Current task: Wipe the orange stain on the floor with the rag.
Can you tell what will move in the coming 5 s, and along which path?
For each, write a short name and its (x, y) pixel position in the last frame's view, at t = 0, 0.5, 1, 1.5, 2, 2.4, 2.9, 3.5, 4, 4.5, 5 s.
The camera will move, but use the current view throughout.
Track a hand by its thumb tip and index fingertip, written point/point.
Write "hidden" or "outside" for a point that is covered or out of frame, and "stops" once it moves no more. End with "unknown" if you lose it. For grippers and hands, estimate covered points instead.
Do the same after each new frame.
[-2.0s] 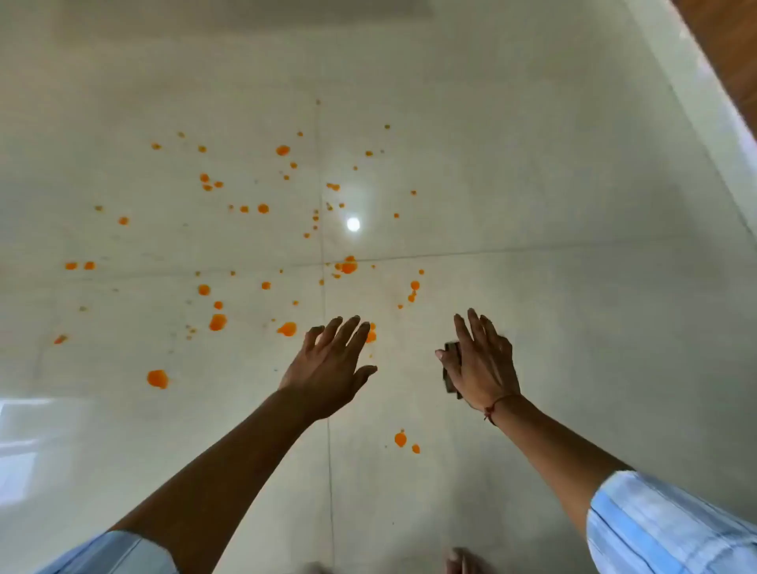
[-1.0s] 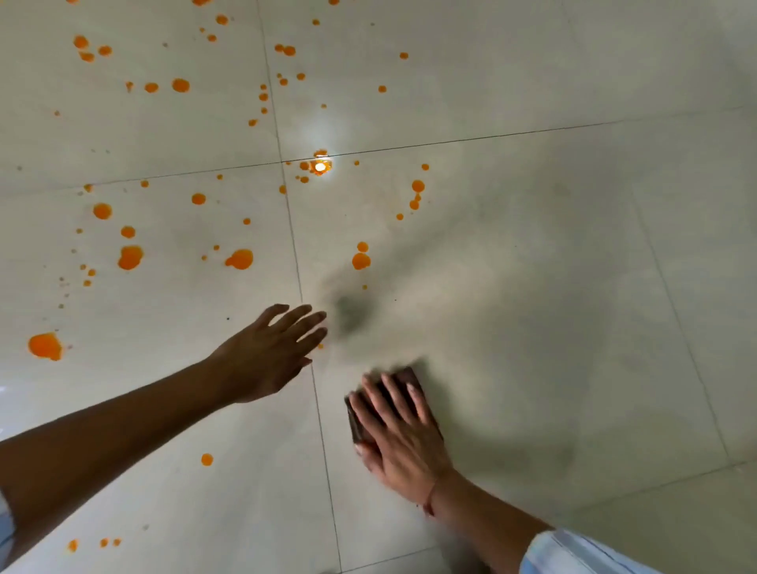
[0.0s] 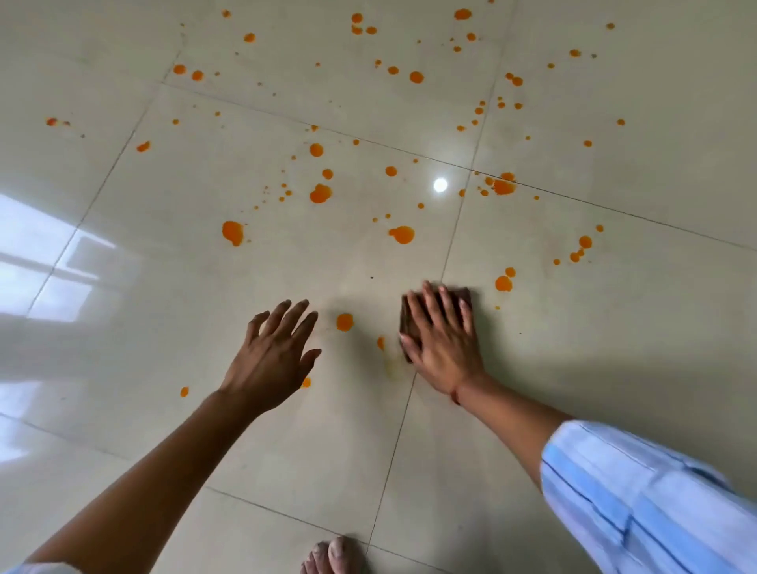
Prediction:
dark brown folded rag: (436, 323) (343, 322) (334, 390) (321, 313) (289, 308) (227, 346) (198, 429) (211, 365) (227, 392) (298, 307) (261, 215)
left hand: (316, 351)/(306, 323) (262, 373)/(255, 346) (232, 379)/(239, 354) (211, 371)/(222, 347) (209, 372)/(223, 349) (145, 399)/(143, 373) (96, 489)/(92, 444) (108, 475)/(95, 443) (144, 428)/(109, 419) (201, 337)/(143, 299) (219, 340)/(156, 284)
right hand: (405, 336)/(414, 299) (315, 344)/(320, 302) (317, 432)/(304, 385) (293, 335)/(293, 293) (260, 333)/(263, 291) (203, 383)/(197, 340) (193, 480)/(167, 444) (195, 401)/(182, 359) (218, 440)/(195, 401) (275, 336)/(267, 295) (223, 239)/(238, 200)

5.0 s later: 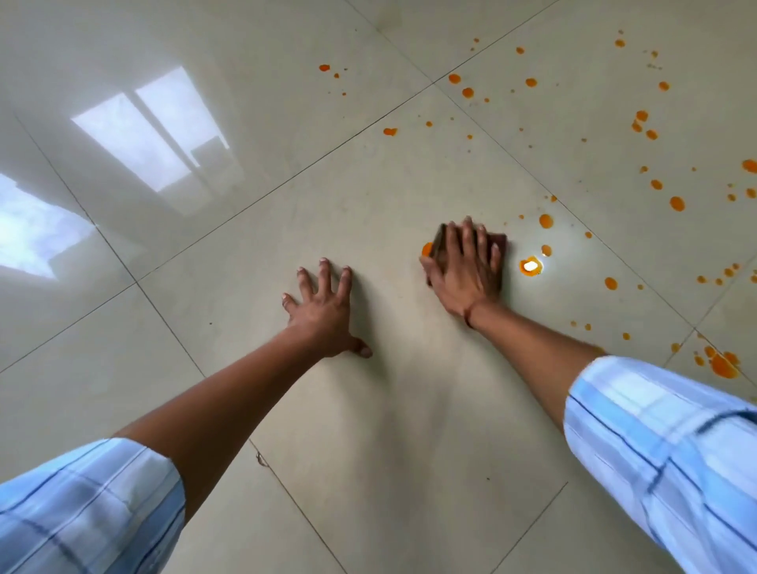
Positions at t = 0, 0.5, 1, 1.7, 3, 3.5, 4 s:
dark brown folded rag: (468, 256) (438, 293) (443, 338) (580, 341) (737, 477) outside (710, 367)
left hand: (370, 352)/(343, 264) (370, 350)/(344, 263) (357, 367)/(348, 266) (472, 386)/(495, 290) (580, 446)/(674, 399) (576, 446)/(675, 404) (548, 410)/(621, 340)
right hand: (423, 258)/(451, 227) (400, 306)/(411, 266) (412, 360)/(406, 320) (542, 335)/(556, 305) (701, 448)/(731, 436) outside (676, 344)/(704, 329)

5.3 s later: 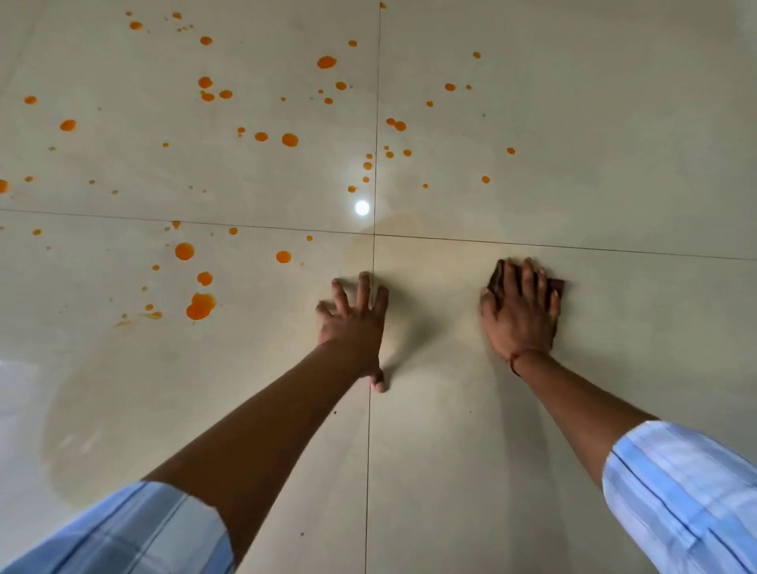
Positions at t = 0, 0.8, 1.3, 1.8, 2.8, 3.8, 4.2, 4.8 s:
dark brown folded rag: (523, 296) (388, 291) (364, 246) (341, 253) (222, 231) (181, 327) (165, 320) (115, 369)
left hand: (386, 386)/(381, 282) (304, 445)/(282, 343) (306, 429)/(285, 329) (284, 421)/(269, 328) (147, 446)/(79, 346) (66, 461)/(33, 353) (32, 473)/outside (22, 468)/outside
right hand: (488, 294)/(509, 271) (365, 324)/(353, 282) (329, 264)/(331, 226) (307, 272)/(309, 233) (175, 251)/(192, 212) (171, 378)/(142, 347) (140, 362)/(128, 323) (85, 423)/(70, 374)

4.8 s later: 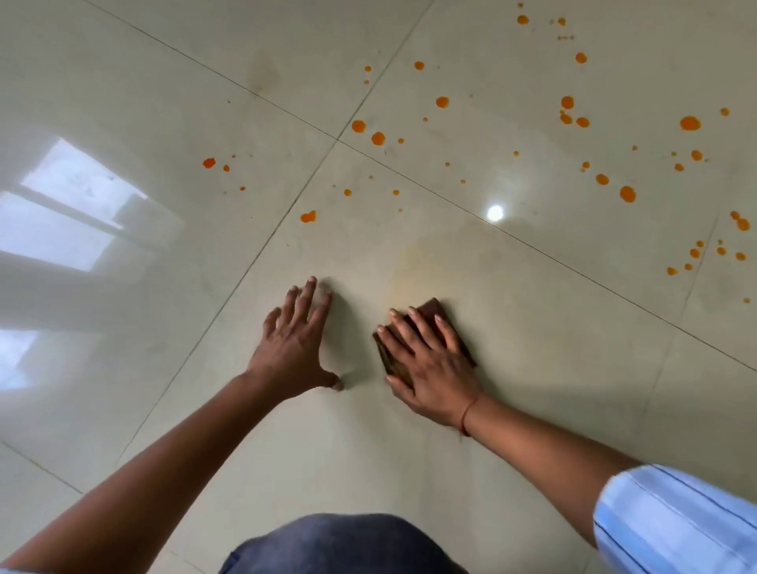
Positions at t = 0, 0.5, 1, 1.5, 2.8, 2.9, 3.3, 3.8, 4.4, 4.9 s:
dark brown folded rag: (423, 343) (369, 308) (328, 239) (275, 178) (254, 161) (246, 190) (257, 193) (222, 134) (196, 169) (271, 105)
left hand: (343, 388)/(324, 284) (264, 337)/(204, 249) (266, 336)/(204, 250) (227, 298)/(155, 217) (227, 300)/(158, 219) (228, 300)/(161, 219) (228, 299)/(159, 218) (227, 300)/(159, 219) (227, 299)/(159, 218) (223, 295)/(156, 217)
right hand: (390, 376)/(385, 327) (343, 341)/(336, 297) (302, 269)/(295, 229) (239, 198)/(237, 163) (221, 181)/(219, 148) (216, 212)/(211, 180) (232, 224)/(224, 196) (194, 155)/(185, 129) (182, 198)/(162, 179) (240, 117)/(239, 86)

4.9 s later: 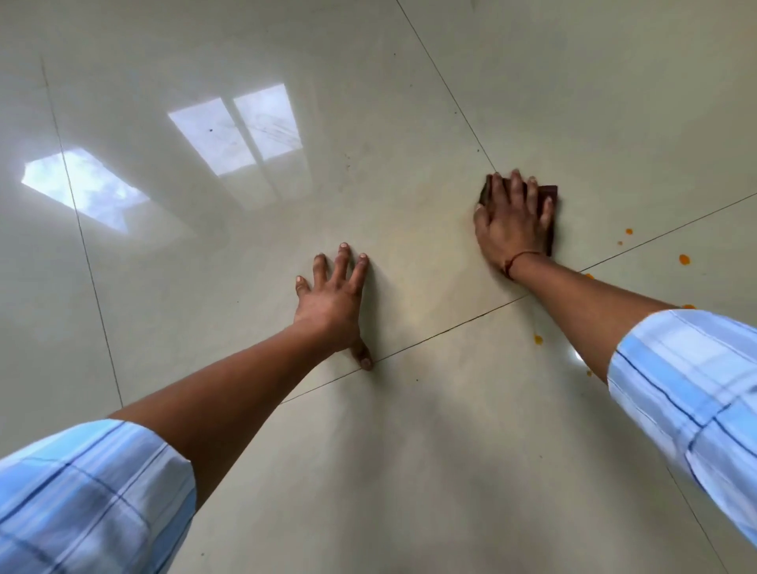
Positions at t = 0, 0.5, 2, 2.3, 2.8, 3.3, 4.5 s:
dark brown folded rag: (518, 213) (426, 370) (676, 363) (669, 330) (708, 375) (708, 295) (680, 328)
left hand: (365, 358)/(359, 251) (369, 365)/(361, 252) (485, 391)/(553, 301) (578, 409)/(590, 299) (587, 330)/(598, 221) (564, 260)/(595, 170) (562, 257)/(618, 171)
right hand: (483, 207)/(500, 178) (398, 406)/(383, 358) (642, 373)/(632, 321) (625, 323)/(641, 291) (660, 364)/(679, 330) (667, 289)/(678, 258) (640, 319)/(654, 289)

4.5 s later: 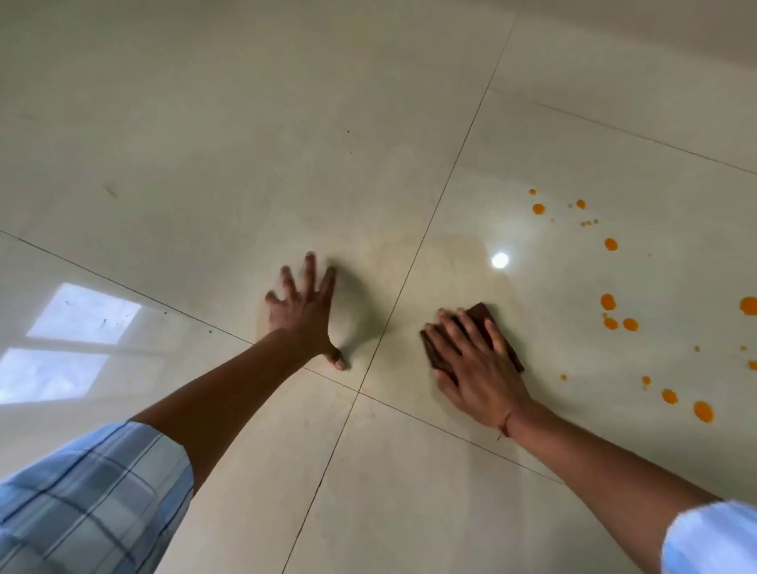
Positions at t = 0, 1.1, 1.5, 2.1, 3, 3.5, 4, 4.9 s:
dark brown folded rag: (471, 349) (610, 368) (606, 360) (620, 289) (564, 194) (542, 236) (562, 319) (495, 260)
left hand: (344, 372)/(331, 262) (489, 372)/(514, 271) (492, 374)/(516, 271) (498, 314)/(497, 214) (478, 293)/(479, 199) (477, 293)/(478, 199) (477, 294)/(480, 200) (396, 312)/(419, 215)
right hand: (440, 367)/(435, 326) (567, 370)/(582, 332) (562, 361)/(576, 324) (584, 282)/(604, 257) (528, 192)/(545, 168) (509, 240)/(515, 212) (529, 340)/(524, 298) (465, 268)/(466, 236)

